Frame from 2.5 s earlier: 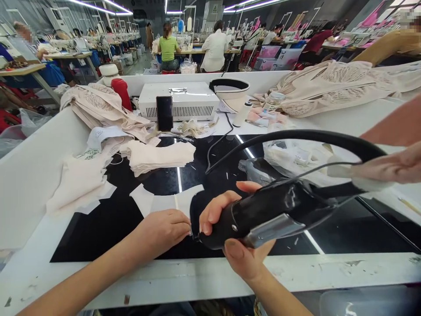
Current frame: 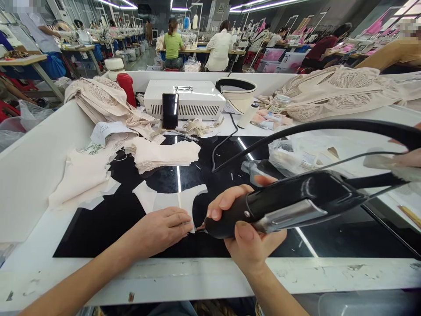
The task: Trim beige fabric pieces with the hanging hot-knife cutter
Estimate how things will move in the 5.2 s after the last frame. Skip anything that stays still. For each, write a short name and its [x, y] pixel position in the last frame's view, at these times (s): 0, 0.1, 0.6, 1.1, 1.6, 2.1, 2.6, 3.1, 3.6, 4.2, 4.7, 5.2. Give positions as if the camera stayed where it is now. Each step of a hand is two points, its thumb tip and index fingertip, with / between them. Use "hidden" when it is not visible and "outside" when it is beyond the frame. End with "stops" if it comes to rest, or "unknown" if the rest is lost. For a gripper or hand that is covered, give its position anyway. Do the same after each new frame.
black hot-knife cutter: [283, 204] [283, 203] [276, 204] [273, 204] [281, 221] [304, 185] [284, 184] [282, 182] [281, 181] [286, 183] [292, 183] [292, 189]
pale beige fabric piece: [170, 201] [170, 201] [170, 201] [170, 201] [172, 207] [161, 209] [154, 210] stops
left hand: [188, 232]/[193, 228] [188, 232]/[193, 228] [188, 232]/[195, 228] [188, 233]/[196, 228] [186, 241]/[192, 236] [195, 236]/[203, 234] [200, 221]/[211, 218] [199, 222]/[209, 214] stops
right hand: [234, 218]/[256, 179] [236, 216]/[257, 178] [232, 215]/[254, 181] [230, 215]/[251, 180] [232, 233]/[254, 190] [255, 185]/[281, 179] [241, 188]/[268, 171] [241, 186]/[267, 169] [240, 185]/[265, 171] [246, 186]/[269, 170] [247, 187]/[272, 178] [245, 193]/[268, 181]

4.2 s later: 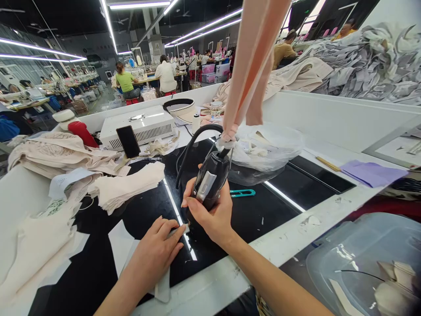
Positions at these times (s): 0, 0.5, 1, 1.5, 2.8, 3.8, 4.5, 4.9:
black hot-knife cutter: [210, 181] [212, 180] [213, 185] [213, 185] [217, 181] [218, 194] [203, 187] [209, 186]
left hand: [180, 241]/[186, 226] [179, 241]/[186, 226] [178, 241]/[186, 225] [179, 241]/[186, 224] [180, 240]/[186, 225] [171, 249]/[181, 241] stops
right hand: [184, 195]/[198, 175] [186, 195]/[200, 181] [185, 201]/[198, 185] [184, 200]/[198, 184] [188, 194]/[201, 182] [187, 206]/[206, 189] [179, 199]/[192, 178] [183, 196]/[196, 173]

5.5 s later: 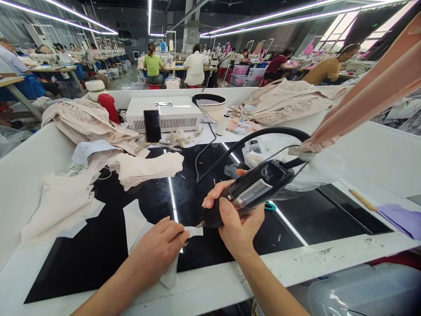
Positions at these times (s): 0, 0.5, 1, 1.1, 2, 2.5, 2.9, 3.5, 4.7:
black hot-knife cutter: [250, 191] [246, 198] [254, 199] [255, 199] [281, 233] [281, 237] [246, 209] [238, 206] [210, 198]
pale beige fabric piece: [142, 227] [141, 228] [142, 228] [142, 228] [148, 227] [150, 231] stops
left hand: [180, 240]/[190, 235] [178, 240]/[190, 235] [176, 241]/[190, 235] [176, 241]/[188, 233] [173, 248]/[180, 244] [183, 272]/[185, 246] [181, 275]/[183, 248] [177, 279]/[184, 248] [182, 281]/[184, 250]
right hand: [218, 195]/[237, 174] [214, 206]/[229, 187] [221, 206]/[238, 182] [220, 206]/[239, 182] [226, 231]/[252, 205] [226, 238]/[251, 208] [213, 215]/[233, 187] [204, 212]/[223, 189] [179, 203]/[199, 193]

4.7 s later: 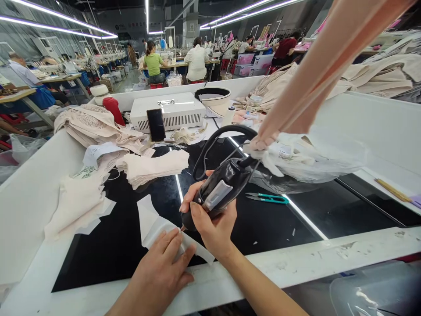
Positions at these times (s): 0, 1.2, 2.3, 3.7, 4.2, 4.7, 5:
black hot-knife cutter: [217, 193] [268, 204] [273, 208] [236, 191] [254, 208] stops
pale beige fabric piece: [160, 228] [174, 225] [172, 224] [175, 229] [186, 251] [185, 255] [186, 256]
left hand: [194, 277]/[194, 247] [183, 247]/[193, 244] [191, 251]/[200, 244] [183, 250]/[201, 244] [183, 249]/[189, 244] [181, 248]/[189, 239] [183, 263]/[193, 244]
right hand: [186, 199]/[205, 189] [235, 215]/[248, 182] [234, 224]/[247, 188] [206, 199]/[222, 180] [220, 222]/[235, 188] stops

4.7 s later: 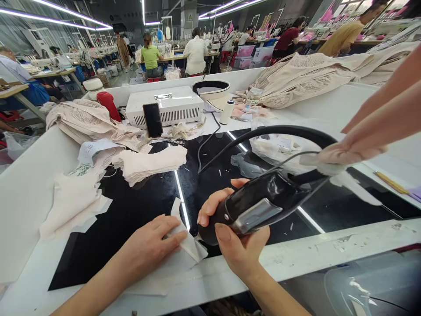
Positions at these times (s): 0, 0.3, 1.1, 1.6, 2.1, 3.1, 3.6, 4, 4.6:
black hot-knife cutter: [253, 207] [254, 206] [249, 197] [237, 192] [232, 192] [230, 192] [222, 186] [218, 181] [216, 171]
pale beige fabric piece: [183, 250] [184, 251] [185, 250] [185, 250] [172, 261] stops
left hand: [178, 243]/[186, 234] [181, 257]/[191, 239] [181, 261]/[193, 238] [185, 261]/[193, 239] [177, 234]/[183, 226] [171, 239]/[183, 231] stops
right hand: [216, 217]/[232, 185] [216, 218]/[232, 185] [213, 210]/[231, 180] [204, 200]/[223, 175] [199, 201]/[221, 176] [195, 199]/[221, 175] [191, 194]/[213, 174] [187, 187]/[206, 173] [185, 181]/[203, 171]

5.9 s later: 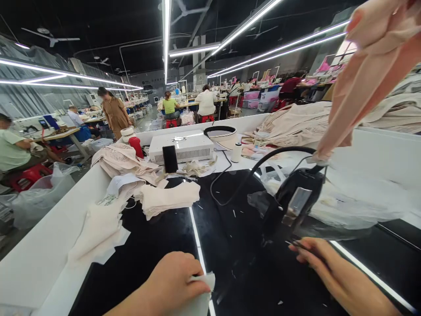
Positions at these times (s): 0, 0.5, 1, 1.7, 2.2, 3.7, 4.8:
pale beige fabric piece: [199, 297] outside outside outside outside outside outside
teal thread snips: [299, 247] [290, 311] [230, 308] outside [221, 315] outside outside
left hand: [206, 290]/[198, 288] [216, 306]/[214, 306] [218, 314]/outside outside outside outside outside
right hand: [301, 247]/[298, 253] [289, 292]/[258, 287] [241, 315]/[217, 292] outside [227, 315]/outside outside outside

